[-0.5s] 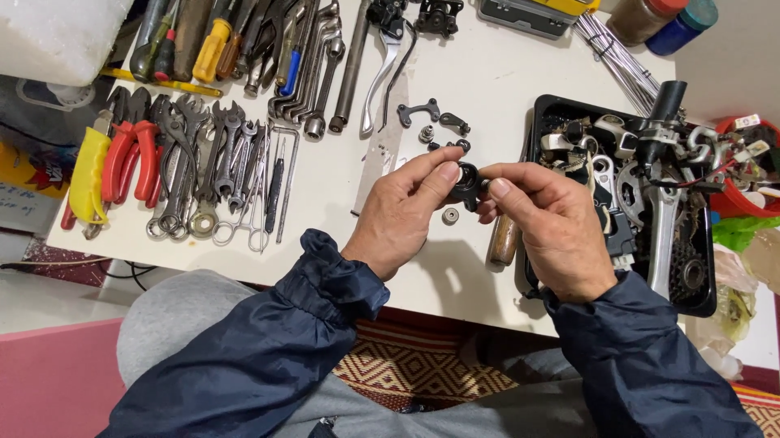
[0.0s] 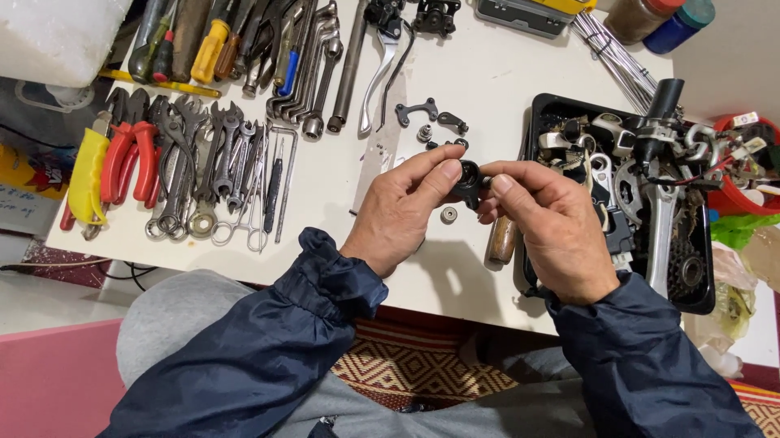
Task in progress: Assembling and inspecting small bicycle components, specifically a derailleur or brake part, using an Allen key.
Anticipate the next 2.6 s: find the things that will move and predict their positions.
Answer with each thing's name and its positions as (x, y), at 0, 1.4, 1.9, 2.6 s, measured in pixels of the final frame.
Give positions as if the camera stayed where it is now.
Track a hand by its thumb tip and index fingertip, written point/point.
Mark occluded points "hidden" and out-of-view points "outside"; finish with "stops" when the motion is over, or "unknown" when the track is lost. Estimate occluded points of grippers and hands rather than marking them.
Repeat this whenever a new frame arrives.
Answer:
black brake caliper body: (464, 183) (467, 190) (468, 192) (448, 184)
left hand: (455, 165)/(462, 147) (465, 173)/(465, 152) (464, 176)/(476, 160) (479, 194)/(475, 182)
right hand: (502, 179)/(484, 168) (491, 195)/(484, 169) (481, 206)/(489, 177) (480, 213)/(480, 185)

